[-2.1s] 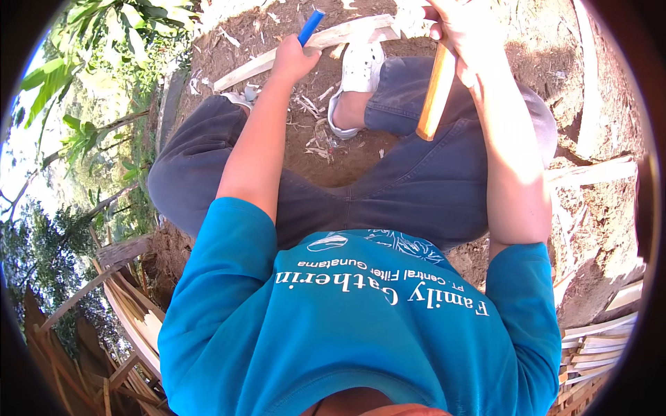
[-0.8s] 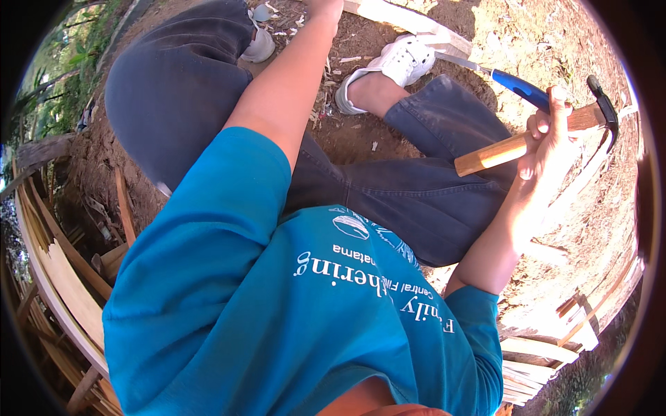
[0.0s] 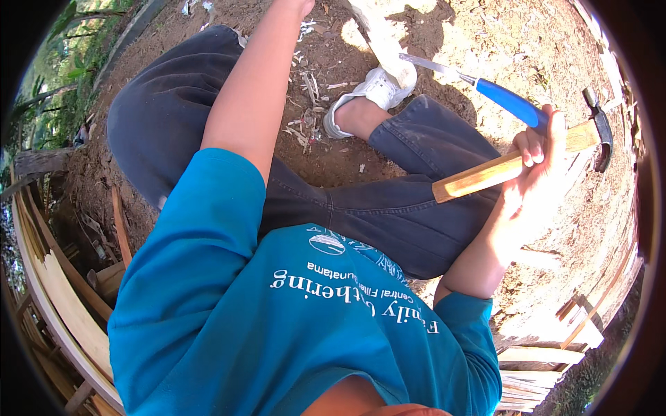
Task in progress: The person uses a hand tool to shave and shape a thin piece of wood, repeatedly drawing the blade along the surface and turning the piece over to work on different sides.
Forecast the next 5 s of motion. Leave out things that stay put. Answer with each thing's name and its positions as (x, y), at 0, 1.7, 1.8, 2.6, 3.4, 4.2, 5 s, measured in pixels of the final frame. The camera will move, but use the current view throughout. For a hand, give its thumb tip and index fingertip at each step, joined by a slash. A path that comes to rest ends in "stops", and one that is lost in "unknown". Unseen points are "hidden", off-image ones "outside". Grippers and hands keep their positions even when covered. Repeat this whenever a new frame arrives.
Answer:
claw hammer with wooden handle: (531, 158) (508, 97) (513, 91) hidden (497, 83) (405, 122) (390, 117)
chisel with blue handle: (487, 88) (435, 79) (437, 79) (462, 125) (391, 58) (371, 51) (372, 48)
long curved pale wood strip: (371, 23) (426, 85) stops
left hand: outside (434, 90)/(439, 75) (439, 92)/(446, 77) (475, 147)/(476, 127) (403, 69)/(395, 49) (384, 61)/(375, 51) (381, 57)/(376, 39)
right hand: (561, 115)/(550, 111) (475, 73)/(489, 82) (478, 75)/(497, 80) (444, 90)/(441, 74) (478, 43)/(474, 44) (405, 85)/(399, 74) (393, 81)/(387, 85)

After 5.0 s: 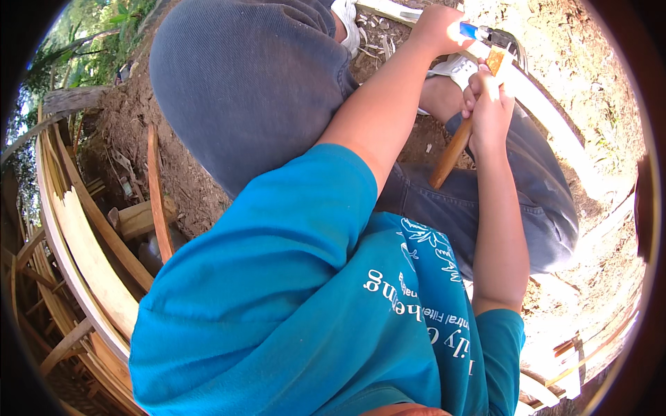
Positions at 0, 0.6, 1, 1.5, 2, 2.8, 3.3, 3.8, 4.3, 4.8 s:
chisel with blue handle: (462, 28) (467, 34) (462, 27) (460, 31) (458, 27) (460, 36) (456, 41) (451, 35) (454, 34) (455, 31)
left hand: (470, 39)/(467, 20) (476, 39)/(471, 34) (469, 35)/(466, 27) (468, 32)/(465, 26) (470, 35)/(468, 26) (464, 43)/(458, 38) (470, 46)/(462, 43) (466, 42)/(456, 38) (468, 42)/(456, 38) (465, 37)/(458, 31)
right hand: (488, 68)/(480, 71) (489, 69)/(482, 74) (488, 68)/(481, 70) (486, 65)/(478, 65) (488, 65)/(480, 61) (482, 60)/(473, 56) (494, 70)/(484, 59) (482, 72)/(476, 73) (478, 70)/(474, 81) (478, 64)/(470, 65)

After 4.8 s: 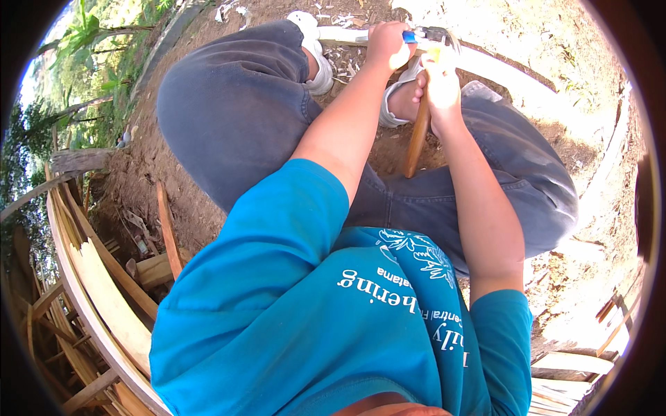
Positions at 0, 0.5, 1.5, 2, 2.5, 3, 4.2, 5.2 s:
claw hammer with wooden handle: (427, 92) (433, 82) (440, 71) (439, 76) (442, 78) (445, 76) (449, 77) (441, 78)
chisel with blue handle: (405, 36) (396, 29) (396, 26) (401, 28) (401, 29) (401, 29) (413, 34) (401, 32)
right hand: (426, 56)/(420, 60) (431, 35)/(423, 41) (430, 42)/(425, 49) (436, 43)/(435, 45) (436, 40)/(434, 46) (434, 38)/(435, 46) (444, 35)/(438, 39) (437, 44)/(431, 47)

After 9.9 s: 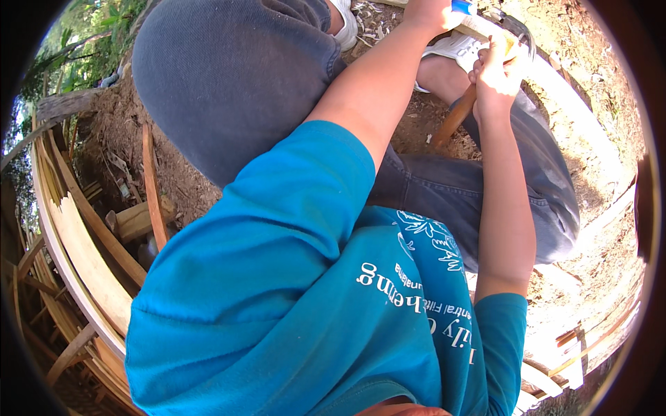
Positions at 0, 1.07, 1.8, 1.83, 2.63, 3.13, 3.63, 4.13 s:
chisel with blue handle: (454, 4) (457, 11) (453, 14) (454, 14) (455, 12) (449, 10) (441, 9) (447, 5)
left hand: (461, 6)/(456, 2) (465, 17)/(461, 8) (462, 18)/(459, 11) (463, 17)/(459, 11) (460, 17)/(457, 9) (454, 16)/(455, 4) (448, 12)/(446, 8) (454, 10)/(452, 7)
right hand: (488, 37)/(484, 43) (508, 40)/(498, 37) (485, 45)/(481, 48) (489, 46)/(484, 49) (496, 41)/(486, 38) (481, 41)/(473, 41) (478, 39)/(473, 40) (490, 39)/(480, 39)

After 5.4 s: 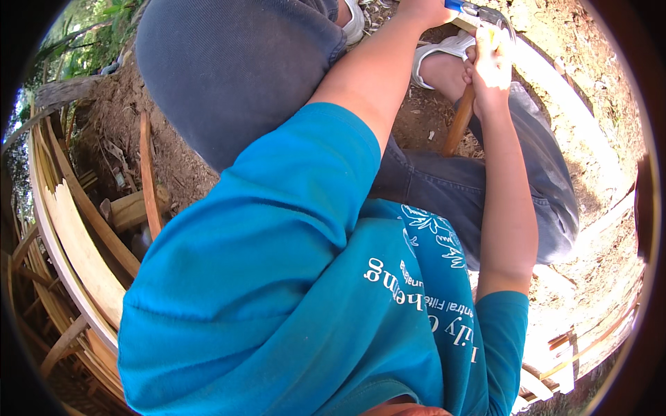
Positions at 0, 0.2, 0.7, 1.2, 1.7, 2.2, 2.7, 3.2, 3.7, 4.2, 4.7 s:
claw hammer with wooden handle: (475, 79) (473, 78) (488, 81) (474, 77) (474, 77) (470, 76) (470, 77) (469, 78) (484, 82) (476, 80) (478, 78)
right hand: (482, 32)/(475, 34) (479, 32)/(472, 34) (497, 38)/(485, 37) (480, 35)/(473, 35) (480, 35)/(473, 34) (476, 34)/(469, 34) (477, 34)/(470, 34) (482, 33)/(470, 31) (496, 40)/(485, 37) (484, 37)/(478, 36) (487, 37)/(480, 36)

